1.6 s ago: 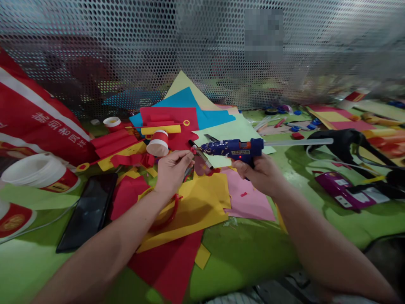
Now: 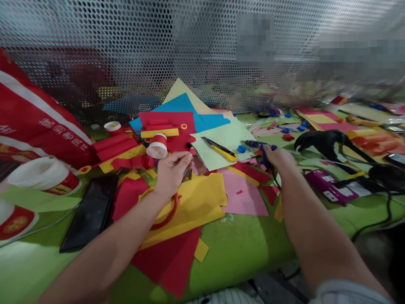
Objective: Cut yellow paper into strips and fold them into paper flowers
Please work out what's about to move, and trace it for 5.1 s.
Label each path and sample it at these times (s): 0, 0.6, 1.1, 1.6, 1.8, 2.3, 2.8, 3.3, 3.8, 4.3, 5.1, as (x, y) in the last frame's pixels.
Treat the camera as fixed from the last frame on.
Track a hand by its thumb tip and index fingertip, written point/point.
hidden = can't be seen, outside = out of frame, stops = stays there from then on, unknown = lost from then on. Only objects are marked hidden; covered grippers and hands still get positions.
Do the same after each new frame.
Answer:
tiny red paper square: (192, 152) (211, 173) (211, 174) (206, 163) (204, 163) (176, 152) (152, 143) (131, 135) (140, 137) (142, 138) (145, 144)
paper cup craft with red and yellow rolls: (158, 137) (158, 137) (158, 137) (158, 137) (158, 137) (158, 137) (159, 138) (173, 137) (177, 139) stops
left hand: (192, 156)/(194, 157) (199, 179)/(207, 178) (200, 182)/(209, 179) (203, 164)/(201, 167) (202, 164)/(200, 168) (169, 144)/(169, 146) (123, 137)/(120, 138) (131, 137)/(128, 138) (136, 136)/(134, 138) (139, 139)/(136, 140) (142, 145)/(138, 145)
right hand: (263, 146)/(267, 151) (211, 167)/(217, 172) (211, 175)/(215, 177) (207, 163)/(212, 165) (205, 162)/(210, 165) (197, 141)/(199, 144) (172, 130)/(175, 130) (191, 132)/(195, 129) (200, 136)/(204, 132) (201, 137)/(206, 134) (203, 137)/(207, 133)

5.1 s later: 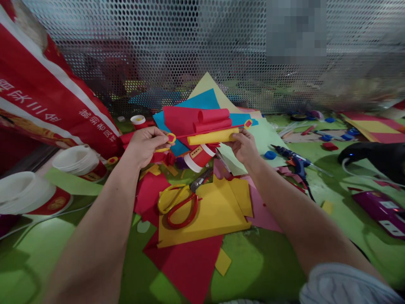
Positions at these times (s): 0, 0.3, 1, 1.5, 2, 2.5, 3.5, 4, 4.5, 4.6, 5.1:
tiny red paper square: (171, 139) (171, 139) (171, 139) (170, 138) (169, 137) (169, 136) (148, 131) (146, 140) (149, 145) (150, 143) (147, 146)
paper cup craft with red and yellow rolls: (208, 139) (208, 139) (208, 139) (207, 139) (207, 139) (206, 138) (197, 139) (199, 141) (197, 145) (198, 145) (195, 142)
left hand: (167, 140)/(165, 139) (168, 141)/(164, 141) (169, 140)/(165, 135) (174, 136)/(168, 128) (174, 138)/(169, 130) (173, 133)/(167, 127) (204, 160)/(196, 146) (206, 161)/(197, 145) (205, 164)/(197, 148) (205, 164)/(197, 147) (204, 160)/(195, 143)
right hand: (231, 136)/(235, 132) (231, 136)/(235, 132) (232, 136)/(237, 132) (231, 136)/(236, 133) (230, 136)/(235, 132) (229, 136)/(235, 133) (220, 146)/(223, 140) (243, 153)/(241, 147) (234, 165)/(237, 167) (233, 168)/(238, 170) (227, 170)/(231, 173)

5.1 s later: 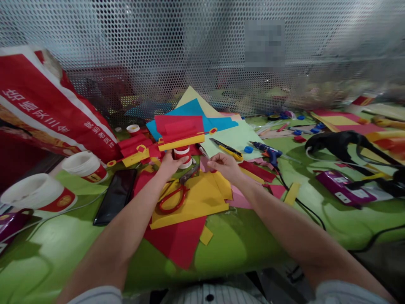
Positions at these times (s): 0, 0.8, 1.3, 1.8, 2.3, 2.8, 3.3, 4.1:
tiny red paper square: (141, 149) (147, 143) hidden hidden hidden hidden hidden hidden
paper cup craft with red and yellow rolls: (181, 143) (185, 141) (180, 132) (181, 136) (177, 139) stops
red and yellow handled scissors: (177, 187) (177, 187) (177, 187) (177, 187) (179, 188) (176, 185) (164, 175) (148, 175)
large yellow paper sheet: (190, 199) (190, 199) (190, 199) (190, 199) (190, 199) (192, 199) (189, 190) (188, 178)
left hand: (189, 157)/(182, 144) (192, 155)/(186, 143) (187, 139)/(183, 138) (180, 142)/(178, 143) (174, 196)/(178, 181) (170, 192)/(172, 174) (171, 185)/(169, 169) (168, 177)/(164, 167)
right hand: (206, 162)/(212, 165) (209, 160)/(211, 165) (214, 205)/(208, 195) (217, 206)/(218, 209) (216, 219)/(213, 215) (215, 212)/(214, 212) (212, 193)/(208, 193) (212, 172)/(212, 172)

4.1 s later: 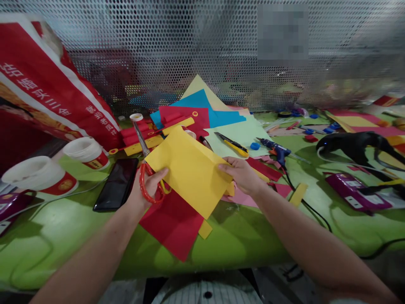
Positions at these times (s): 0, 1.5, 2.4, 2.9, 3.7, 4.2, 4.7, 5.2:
red and yellow handled scissors: (149, 165) (159, 169) (137, 160) (151, 165) (135, 158) (128, 158) (126, 158) (132, 162)
large yellow paper sheet: (190, 171) (198, 211) (253, 122) (189, 162) stops
red paper rectangle: hidden hidden hidden hidden (150, 179) (150, 170) (150, 175) (184, 149)
left hand: (169, 168)/(165, 157) (179, 183)/(182, 176) (155, 161)/(147, 150) (167, 172)/(161, 156) (150, 157)/(140, 149) (146, 157)/(137, 149) (143, 156)/(137, 150) (150, 158)/(143, 149)
right hand: (215, 166)/(215, 166) (230, 148)/(236, 165) (257, 137)/(254, 139) (207, 178)/(197, 171) (158, 195)/(155, 194) (145, 198)/(147, 186) (151, 190)/(158, 189) (191, 150)/(194, 146)

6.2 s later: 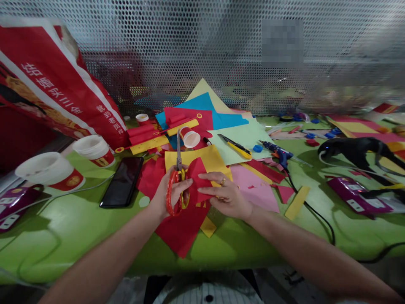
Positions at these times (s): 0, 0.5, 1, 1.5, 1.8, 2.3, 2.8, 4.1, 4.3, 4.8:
red and yellow handled scissors: (178, 173) (187, 178) (185, 176) (180, 175) (179, 175) (175, 172) (168, 168) (154, 161) (166, 167) (174, 181)
large yellow paper sheet: (195, 160) (195, 160) (195, 160) (195, 160) (195, 160) (195, 160) (200, 167) (181, 170) (192, 172) (198, 175)
red paper rectangle: (197, 180) (203, 187) (205, 182) (196, 178) (196, 178) (192, 175) (183, 169) (186, 166) stops
left hand: (195, 178)/(186, 170) (204, 189)/(194, 175) (204, 186)/(193, 174) (194, 180)/(186, 173) (195, 181)/(186, 174) (193, 179)/(182, 174) (183, 172)/(173, 173) (161, 168)/(159, 156) (163, 176)/(168, 163) (173, 187)/(175, 177)
right hand: (212, 194)/(197, 194) (205, 187)/(204, 186) (205, 183)/(205, 185) (217, 168)/(222, 177) (219, 168)/(227, 184) (218, 168)/(223, 181) (200, 190)/(197, 178) (207, 168)/(197, 167) (207, 175)/(203, 180) (217, 190)/(207, 188)

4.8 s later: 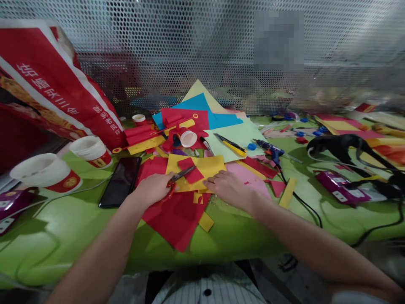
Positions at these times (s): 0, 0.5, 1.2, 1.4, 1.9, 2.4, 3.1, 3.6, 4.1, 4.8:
red and yellow handled scissors: (173, 180) (166, 175) (168, 174) (168, 174) (168, 173) (168, 174) (169, 174) (167, 172) (164, 170) (168, 173)
red paper rectangle: (190, 171) (190, 171) (187, 166) (190, 161) (205, 138) (201, 148) stops
left hand: (171, 186)/(173, 176) (169, 179)/(166, 171) (167, 180)/(167, 175) (168, 180)/(167, 176) (169, 180)/(167, 176) (170, 180)/(167, 176) (169, 180)/(167, 177) (169, 178)/(167, 173) (162, 176)/(164, 172) (170, 178)/(166, 175)
right hand: (214, 187)/(205, 186) (213, 192)/(207, 186) (200, 178)/(199, 179) (205, 165)/(205, 167) (217, 142)/(216, 142) (216, 154)/(211, 152) (210, 154)/(205, 155) (219, 164)/(211, 163) (228, 170)/(228, 175) (221, 170)/(225, 170)

